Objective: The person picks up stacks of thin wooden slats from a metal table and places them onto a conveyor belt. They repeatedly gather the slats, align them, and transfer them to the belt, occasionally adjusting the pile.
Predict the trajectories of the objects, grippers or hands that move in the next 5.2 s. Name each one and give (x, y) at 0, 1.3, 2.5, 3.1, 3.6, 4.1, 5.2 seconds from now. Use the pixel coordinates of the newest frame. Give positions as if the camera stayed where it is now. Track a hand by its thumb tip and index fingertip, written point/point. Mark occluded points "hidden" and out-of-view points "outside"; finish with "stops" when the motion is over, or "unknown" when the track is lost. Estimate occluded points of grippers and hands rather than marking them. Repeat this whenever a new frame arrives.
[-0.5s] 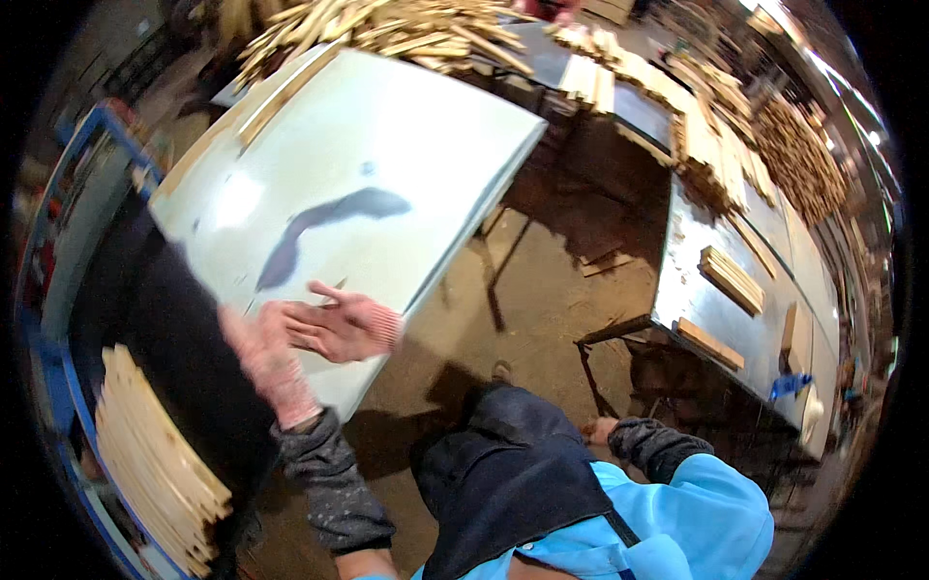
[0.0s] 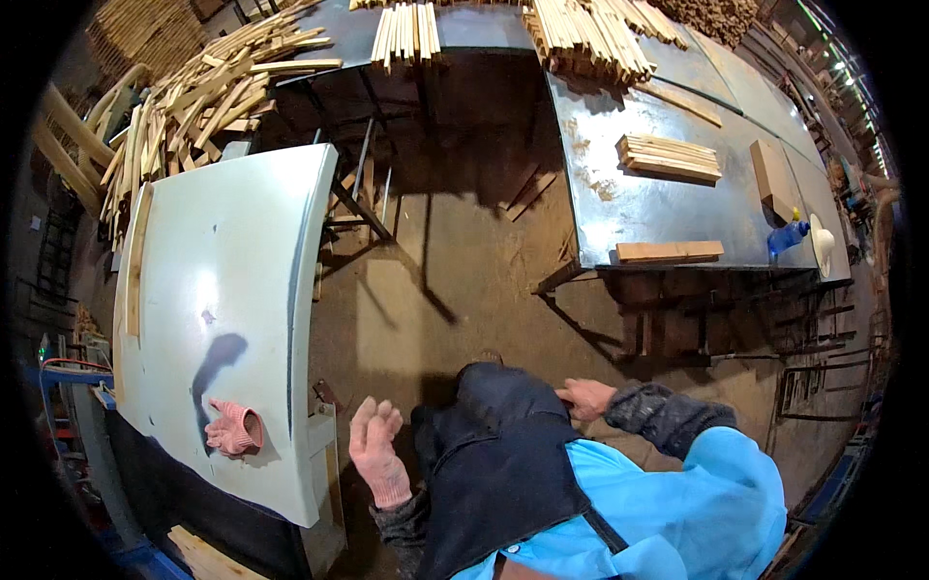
black waist pouch: hidden hidden (706, 479) hidden hidden hidden (809, 378)
left hand: (373, 420)/(370, 404) (556, 320)/(558, 311) (715, 468)/(705, 468) (759, 427)/(750, 433) (775, 418)/(768, 423) (796, 387)/(790, 386) (813, 382)/(810, 379)
right hand: (566, 414)/(552, 398) (562, 461)/(562, 460) (696, 484)/(692, 475) (759, 438)/(756, 436) (761, 424)/(758, 416) (796, 390)/(791, 383) (812, 382)/(803, 374)

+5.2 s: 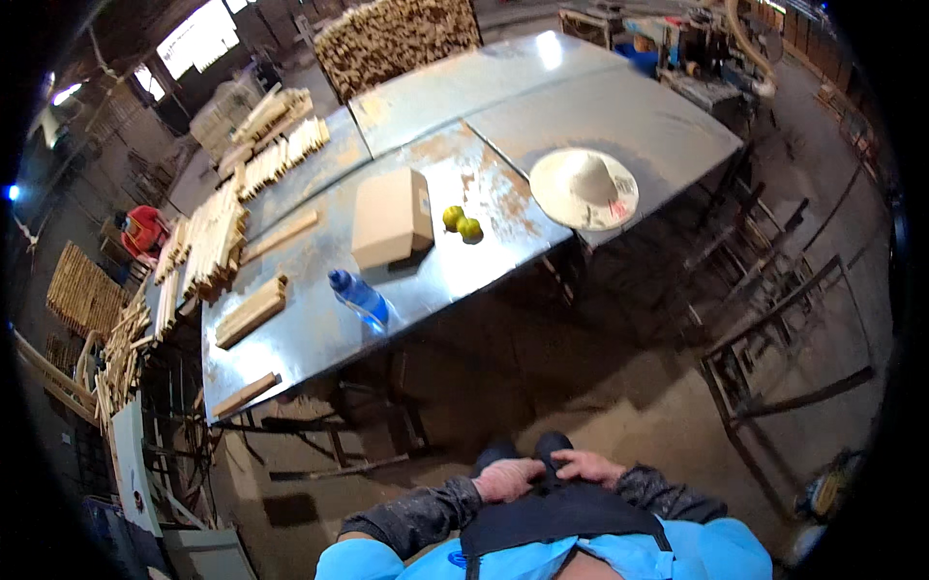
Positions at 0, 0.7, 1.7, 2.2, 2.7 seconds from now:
black waist pouch: (544, 473) (558, 482) hidden hidden (655, 440)
left hand: (534, 486)/(541, 476) (542, 490)/(539, 473) outside outside (424, 434)/(367, 358)
right hand: (555, 476)/(549, 459) (571, 468)/(560, 455) (652, 541)/(654, 547) (652, 534)/(659, 539) (662, 481)/(672, 483)

